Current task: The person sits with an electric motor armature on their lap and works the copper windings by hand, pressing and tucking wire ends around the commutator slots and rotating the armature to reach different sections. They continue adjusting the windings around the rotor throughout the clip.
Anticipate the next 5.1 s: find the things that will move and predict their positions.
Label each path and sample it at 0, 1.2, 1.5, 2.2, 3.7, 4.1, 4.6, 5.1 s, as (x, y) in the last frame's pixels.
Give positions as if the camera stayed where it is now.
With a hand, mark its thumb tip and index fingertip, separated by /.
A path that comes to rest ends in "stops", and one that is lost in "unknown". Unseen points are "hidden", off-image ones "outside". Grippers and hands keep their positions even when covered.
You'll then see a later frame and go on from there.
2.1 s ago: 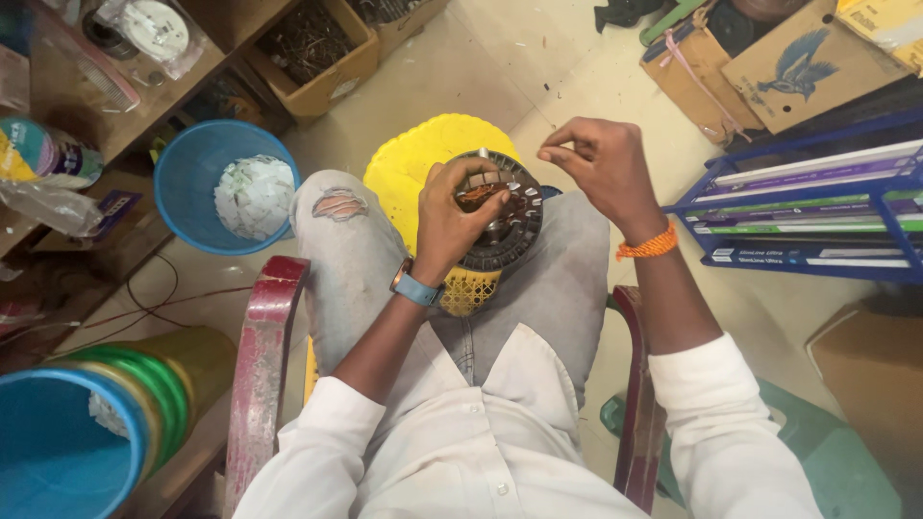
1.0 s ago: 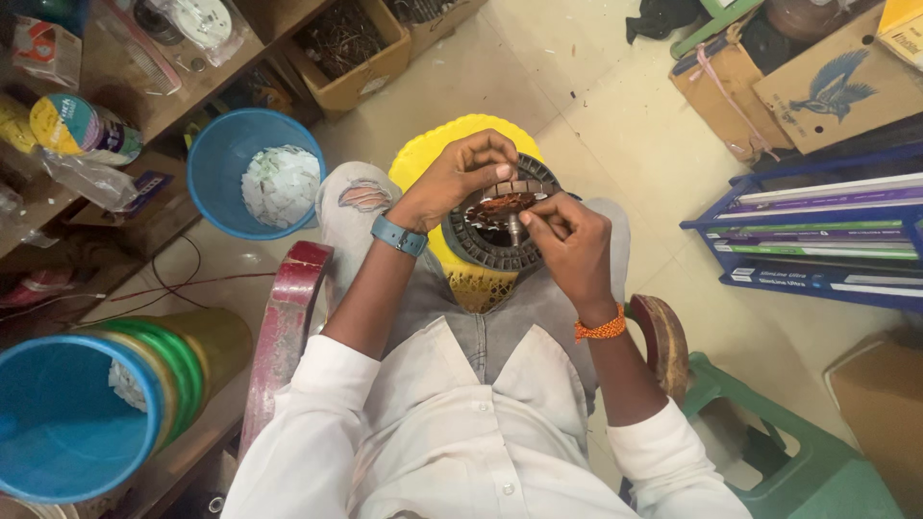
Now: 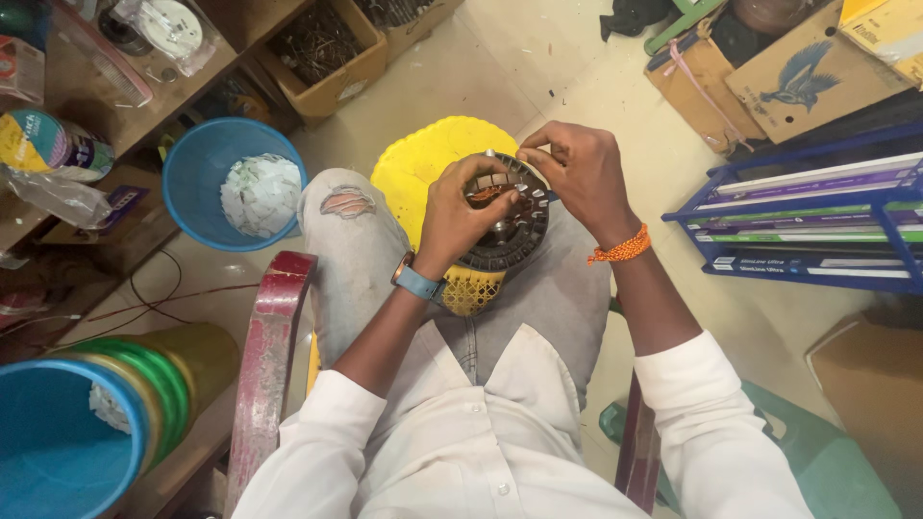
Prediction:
left hand: (514, 197)/(501, 172) (497, 171)/(501, 158) (510, 198)/(506, 173) (483, 157)/(482, 122) (512, 196)/(511, 163) (512, 191)/(504, 170) (481, 147)/(489, 119) (494, 165)/(496, 155)
right hand: (521, 152)/(530, 145) (497, 225)/(504, 225) (557, 188)/(564, 185) (506, 159)/(515, 149) (545, 199)/(554, 189) (533, 155)/(547, 151) (493, 154)/(508, 139) (495, 205)/(508, 200)

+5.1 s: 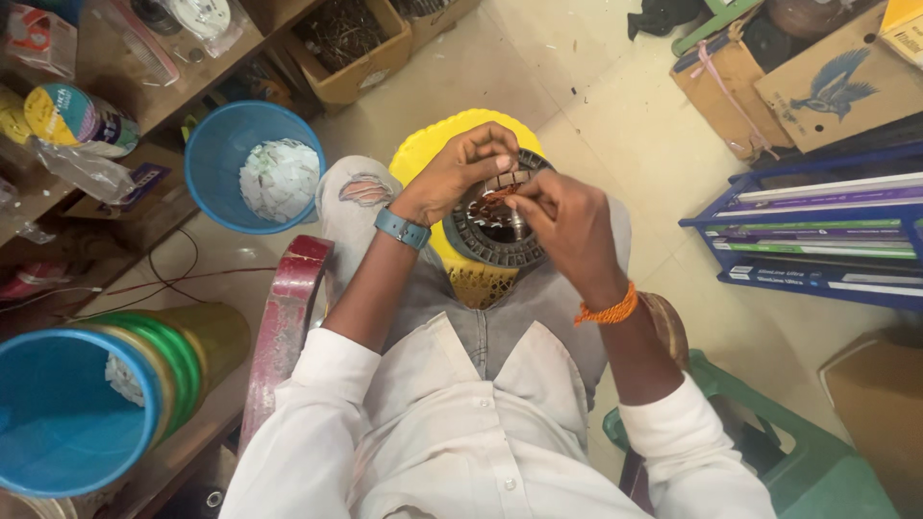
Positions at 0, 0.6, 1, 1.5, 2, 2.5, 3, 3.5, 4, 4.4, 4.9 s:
motor armature with copper windings: (502, 202) (511, 195) (516, 196) (514, 197) (508, 199) (514, 196) (519, 192) (517, 197) (509, 203) (517, 201) (522, 197)
left hand: (513, 160)/(516, 151) (521, 198)/(521, 158) (527, 191)/(520, 166) (518, 167)/(520, 144) (510, 156)/(520, 124) (514, 165)/(519, 151) (536, 184)/(526, 163) (503, 136)/(513, 120) (517, 173)/(528, 139) (519, 169)/(526, 156) (540, 194)/(532, 168)
right hand: (513, 201)/(525, 196) (527, 224)/(533, 226) (563, 160)/(569, 155) (528, 155)/(538, 145) (520, 169)/(531, 164) (553, 204)/(558, 209) (568, 156)/(578, 158) (527, 155)/(535, 147) (521, 184)/(538, 183) (539, 214)/(546, 218) (566, 167)/(574, 168)

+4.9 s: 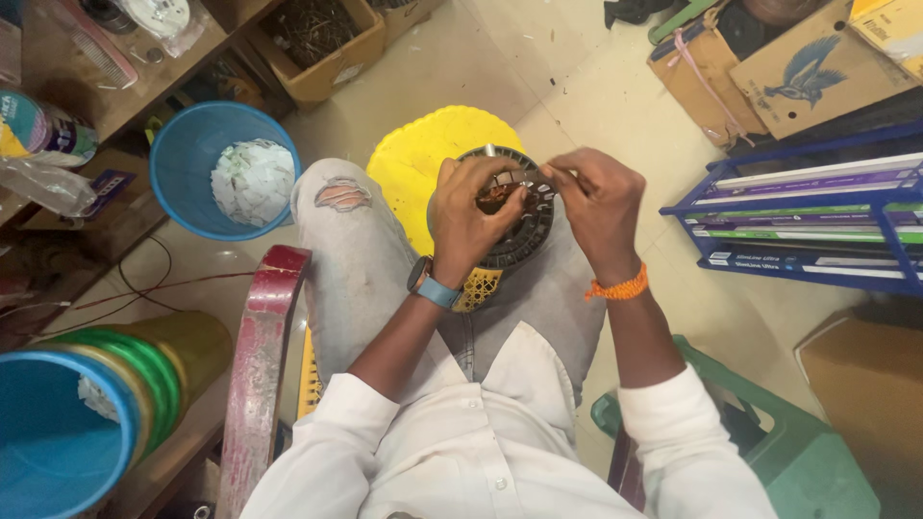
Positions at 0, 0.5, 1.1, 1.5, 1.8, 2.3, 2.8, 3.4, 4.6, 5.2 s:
motor armature with copper windings: (505, 196) (499, 199) (494, 202) (504, 198) (506, 194) (500, 201) (488, 205) (501, 194) (492, 201) (505, 194)
left hand: (522, 192)/(514, 166) (486, 148)/(490, 118) (500, 168)/(503, 157) (520, 202)/(513, 171) (526, 192)/(516, 169) (495, 147)/(499, 114) (497, 174)/(498, 158) (517, 194)/(508, 168) (503, 162)/(507, 145) (525, 189)/(514, 167)
right hand: (548, 164)/(555, 165) (508, 152)/(514, 140) (511, 207)/(520, 210) (554, 195)/(561, 198) (542, 159)/(552, 158) (499, 151)/(499, 142) (511, 196)/(517, 192) (554, 193)/(562, 188) (510, 195)/(521, 194) (576, 176)/(589, 178)

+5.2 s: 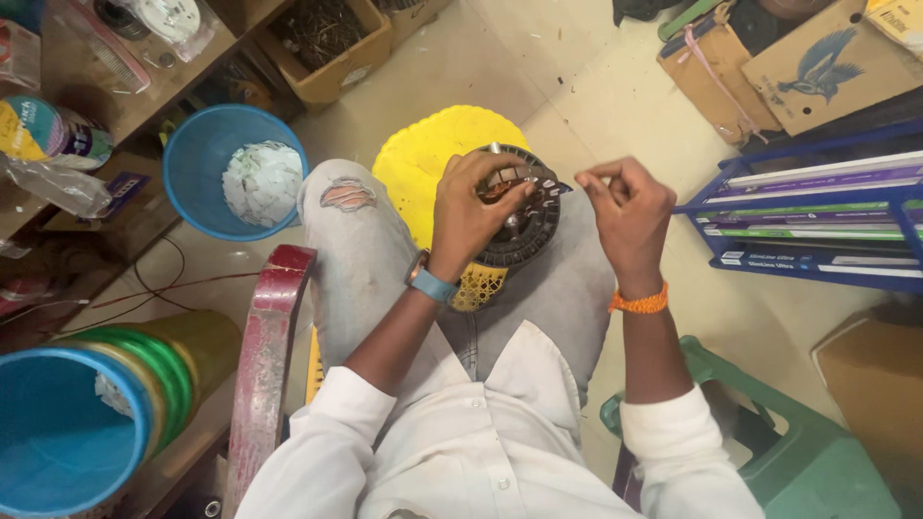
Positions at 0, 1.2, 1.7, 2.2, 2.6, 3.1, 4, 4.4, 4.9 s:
motor armature with copper windings: (509, 193) (494, 205) (507, 197) (509, 194) (507, 196) (495, 202) (511, 191) (510, 193) (493, 200)
left hand: (530, 188)/(518, 166) (505, 174)/(504, 162) (516, 196)/(514, 167) (524, 191)/(511, 171) (489, 148)/(495, 115) (502, 169)/(506, 159) (528, 185)/(517, 162) (502, 166)/(496, 124) (499, 157)/(508, 113)
right hand: (581, 175)/(594, 177) (511, 189)/(523, 190) (564, 189)/(574, 196) (528, 148)/(545, 142) (507, 146)/(514, 136) (516, 198)/(531, 199) (551, 148)/(566, 152) (518, 148)/(524, 140) (500, 188)/(516, 186)

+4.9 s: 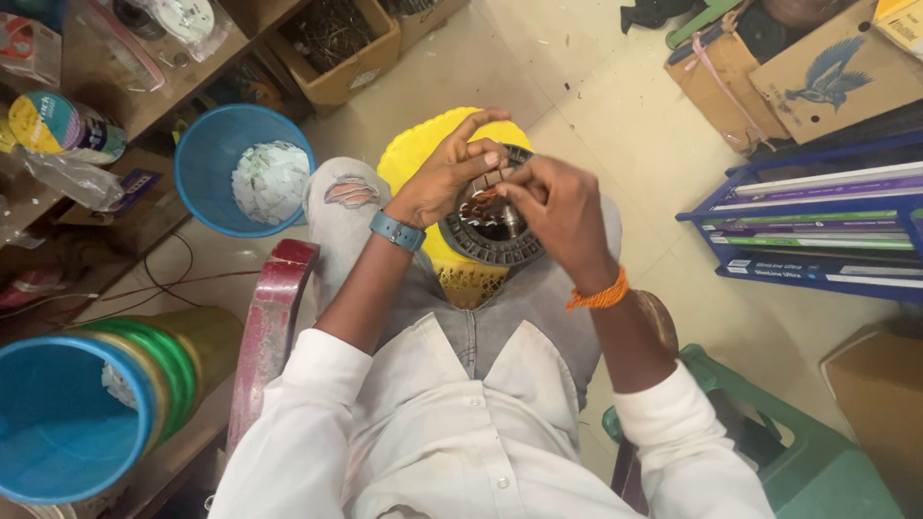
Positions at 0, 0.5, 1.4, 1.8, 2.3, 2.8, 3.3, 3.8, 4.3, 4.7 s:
motor armature with copper windings: (495, 200) (508, 195) (510, 193) (496, 199) (507, 193) (511, 191) (508, 196) (507, 195) (515, 193) (515, 192)
left hand: (502, 158)/(511, 115) (520, 198)/(518, 161) (504, 144)/(505, 106) (508, 157)/(520, 131) (520, 193)/(517, 168) (524, 190)/(516, 168) (498, 150)/(498, 107) (507, 160)/(510, 148) (529, 190)/(525, 163) (524, 191)/(527, 159)
right hand: (502, 189)/(518, 187) (556, 186)/(570, 192) (512, 145)/(525, 134) (507, 190)/(518, 184) (564, 186)/(575, 193) (536, 144)/(553, 140) (497, 144)/(513, 126) (522, 208)/(537, 219) (546, 229)/(539, 223) (571, 205)/(565, 203)

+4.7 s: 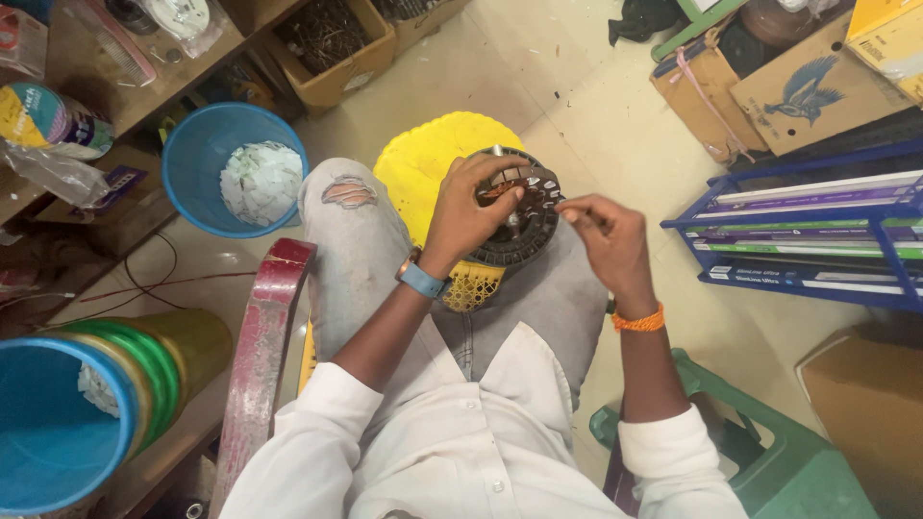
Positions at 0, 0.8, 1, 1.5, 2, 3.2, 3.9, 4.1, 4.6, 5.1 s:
left hand: (519, 194)/(523, 163) (521, 195)/(517, 169) (523, 195)/(519, 171) (519, 195)/(515, 170) (493, 154)/(492, 125) (524, 187)/(515, 164) (506, 172)/(512, 129) (507, 164)/(509, 151) (500, 167)/(501, 157) (520, 196)/(515, 164)
right hand: (565, 208)/(559, 206) (562, 140)/(559, 139) (592, 168)/(591, 168) (566, 136)/(571, 130) (505, 148)/(509, 138) (540, 152)/(555, 151) (508, 157)/(525, 148) (518, 188)/(525, 184) (519, 212)/(526, 213) (555, 203)/(561, 201)

